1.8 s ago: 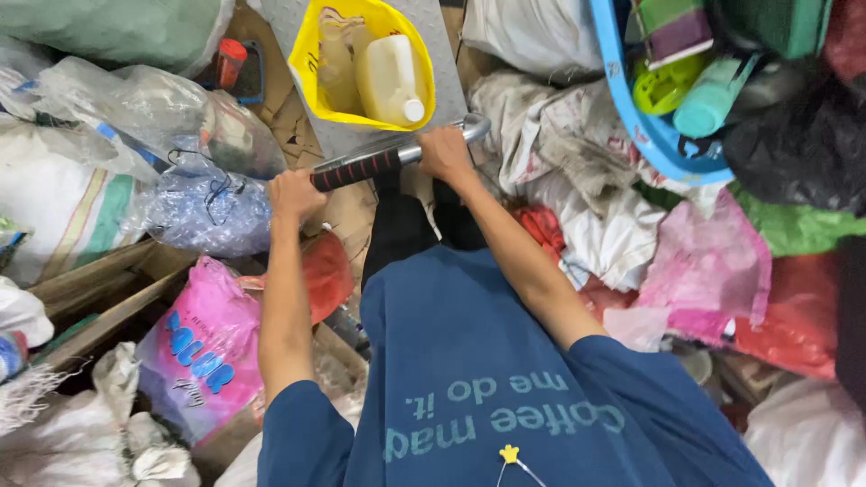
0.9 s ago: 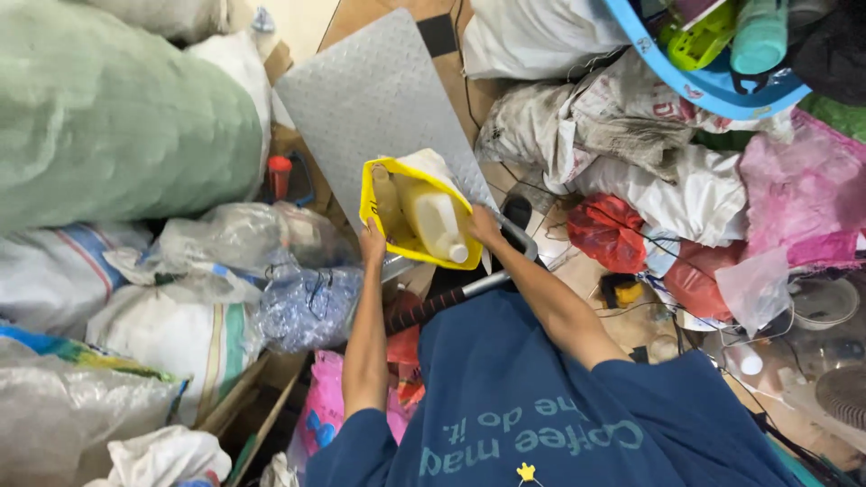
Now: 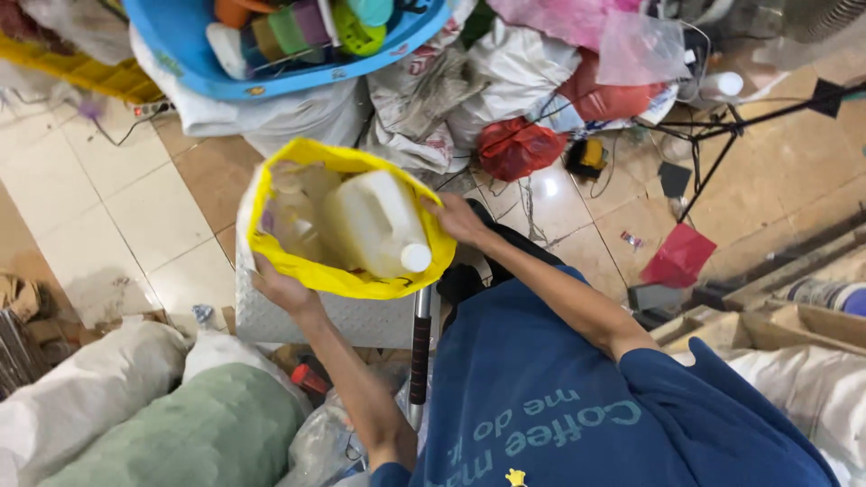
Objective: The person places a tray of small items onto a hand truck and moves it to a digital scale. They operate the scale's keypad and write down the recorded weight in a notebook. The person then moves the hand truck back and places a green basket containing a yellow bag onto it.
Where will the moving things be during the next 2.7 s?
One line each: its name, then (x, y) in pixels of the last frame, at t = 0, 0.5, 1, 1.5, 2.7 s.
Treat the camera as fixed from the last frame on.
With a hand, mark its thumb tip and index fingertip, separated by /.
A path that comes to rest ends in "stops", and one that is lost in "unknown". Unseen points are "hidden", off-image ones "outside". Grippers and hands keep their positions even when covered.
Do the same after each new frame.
white sack with yellow lining holding a jug: (346, 221) (512, 73) outside outside outside
left hand: (255, 247)/(257, 221) (397, 57)/(414, 42) outside outside outside
right hand: (424, 201)/(429, 211) (653, 57)/(632, 63) outside outside outside

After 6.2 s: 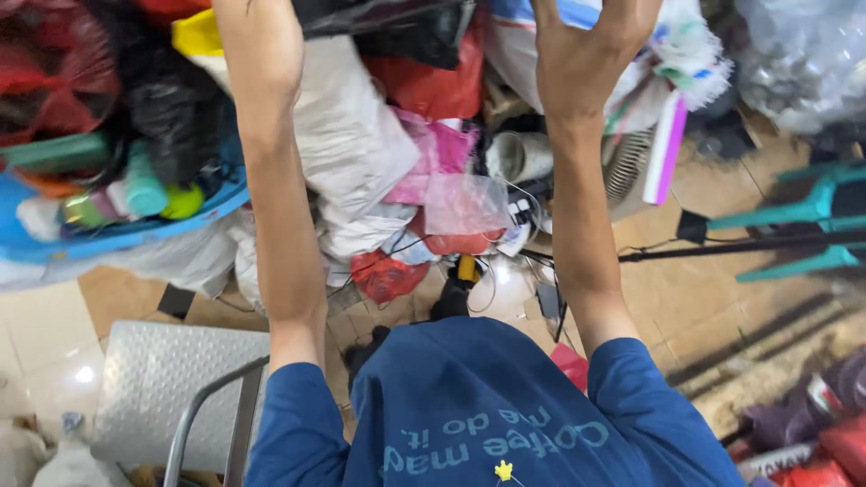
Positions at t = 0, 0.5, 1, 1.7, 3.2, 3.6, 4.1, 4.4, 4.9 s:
silver platform hand truck: (183, 395) (183, 395) (183, 395) (183, 395) (60, 472) (52, 475) outside outside outside
black tray of small items: (392, 14) outside outside outside outside stops
left hand: outside/(265, 1) outside outside outside outside outside outside outside outside

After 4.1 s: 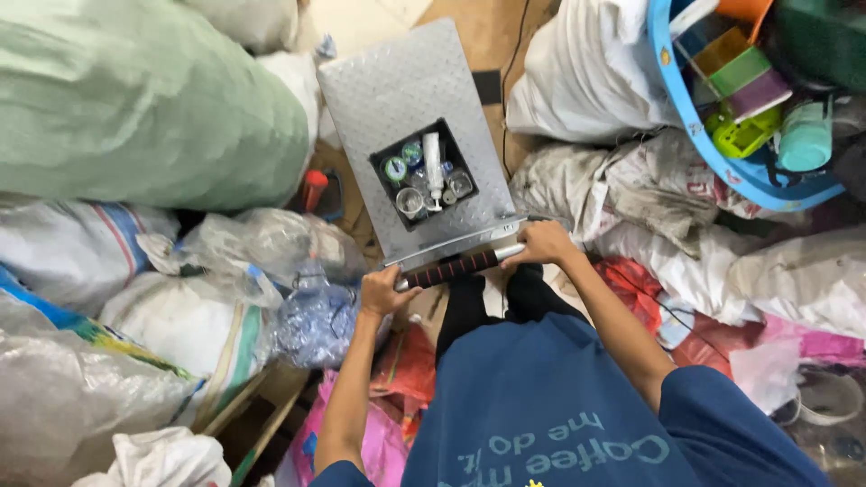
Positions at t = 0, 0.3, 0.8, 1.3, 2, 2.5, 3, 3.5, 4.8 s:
silver platform hand truck: (409, 133) (406, 115) (418, 82) (421, 7) outside outside outside outside outside
left hand: (421, 284)/(395, 275) (417, 260)/(389, 246) (411, 203)/(384, 190) (404, 107)/(394, 91) outside outside outside outside outside
right hand: (504, 268)/(526, 248) (499, 234)/(511, 220) (504, 178)/(514, 166) (508, 79)/(509, 70) outside outside outside outside outside

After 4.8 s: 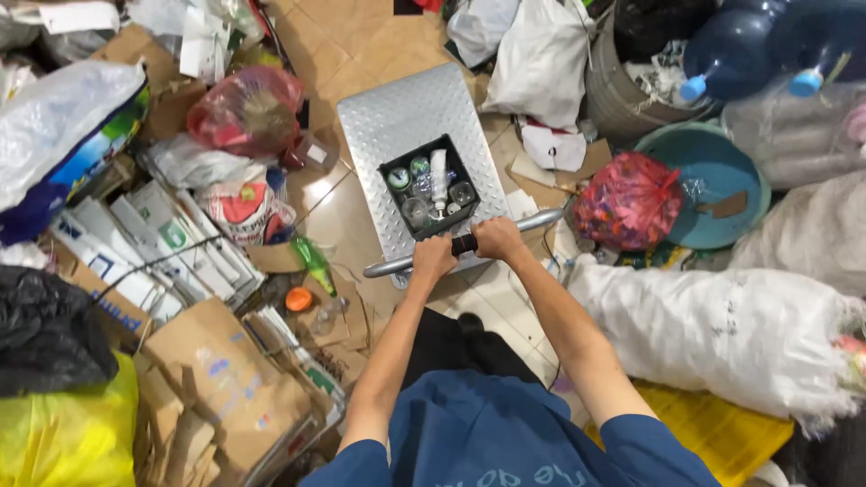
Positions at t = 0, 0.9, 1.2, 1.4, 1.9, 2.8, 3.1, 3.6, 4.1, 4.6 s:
silver platform hand truck: (419, 160) (360, 6) outside outside outside outside outside outside outside outside
left hand: (450, 253)/(446, 245) (384, 59)/(384, 56) outside outside outside outside outside outside outside outside
right hand: (479, 244)/(479, 237) (408, 40)/(410, 35) outside outside outside outside outside outside outside outside

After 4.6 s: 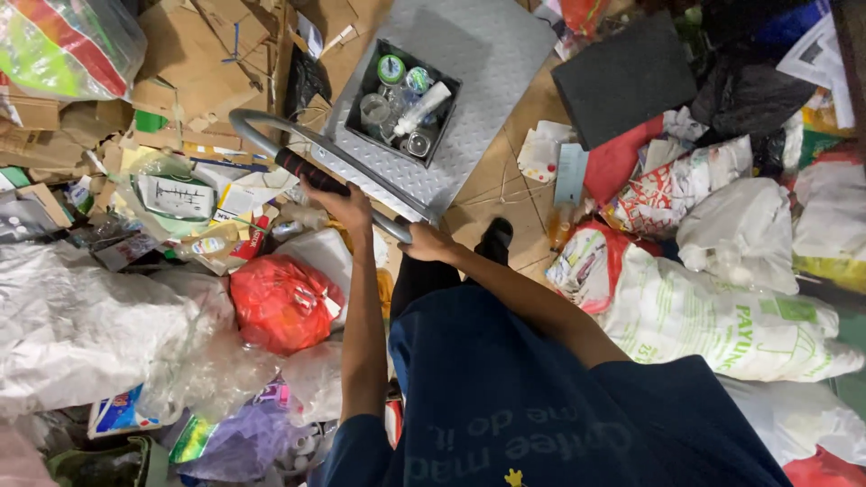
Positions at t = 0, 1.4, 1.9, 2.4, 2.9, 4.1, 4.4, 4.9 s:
silver platform hand truck: (447, 88) outside stops
black tray of small items: (403, 103) (403, 146) (416, 148) (480, 155) (593, 116) (649, 93) (660, 82) (680, 71)
left hand: (349, 184)/(299, 173) (379, 164)/(368, 171) (397, 153)/(386, 148) (464, 148)/(453, 133) (612, 78)/(610, 64) (651, 40)/(653, 32) (658, 38)/(661, 25) (678, 30)/(683, 19)
right hand: (398, 247)/(403, 239) (447, 93)/(446, 74) (472, 110)/(467, 103) (558, 170)/(559, 168) (675, 160)/(678, 159) (681, 132)/(687, 135) (689, 120)/(698, 119) (701, 116)/(718, 110)

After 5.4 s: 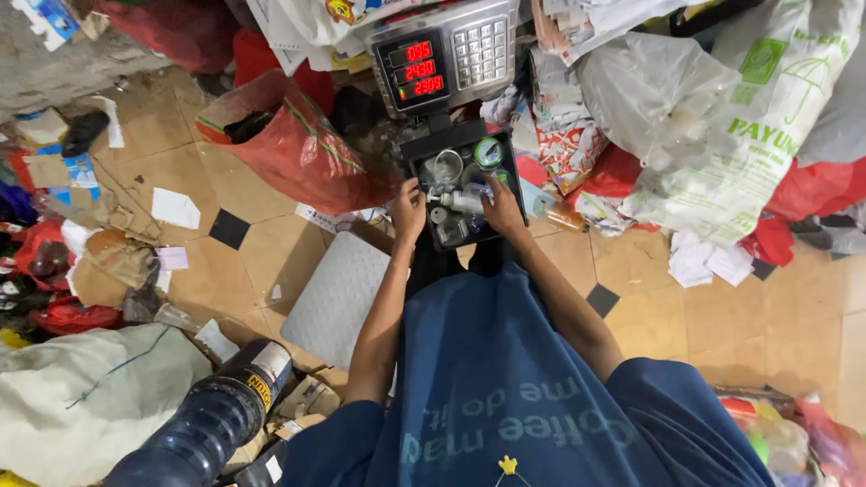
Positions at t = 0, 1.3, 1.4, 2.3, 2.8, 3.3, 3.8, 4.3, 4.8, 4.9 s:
left hand: (422, 191)/(416, 178) (392, 84)/(369, 72) (391, 83)/(369, 71) (390, 88)/(369, 77) stops
right hand: (482, 194)/(483, 171) (460, 73)/(465, 14) (462, 57)/outside (467, 61)/outside (470, 65)/outside (464, 95)/(474, 27) (467, 85)/(480, 22) (469, 80)/(492, 17) (459, 103)/(470, 37) (457, 96)/(470, 29)

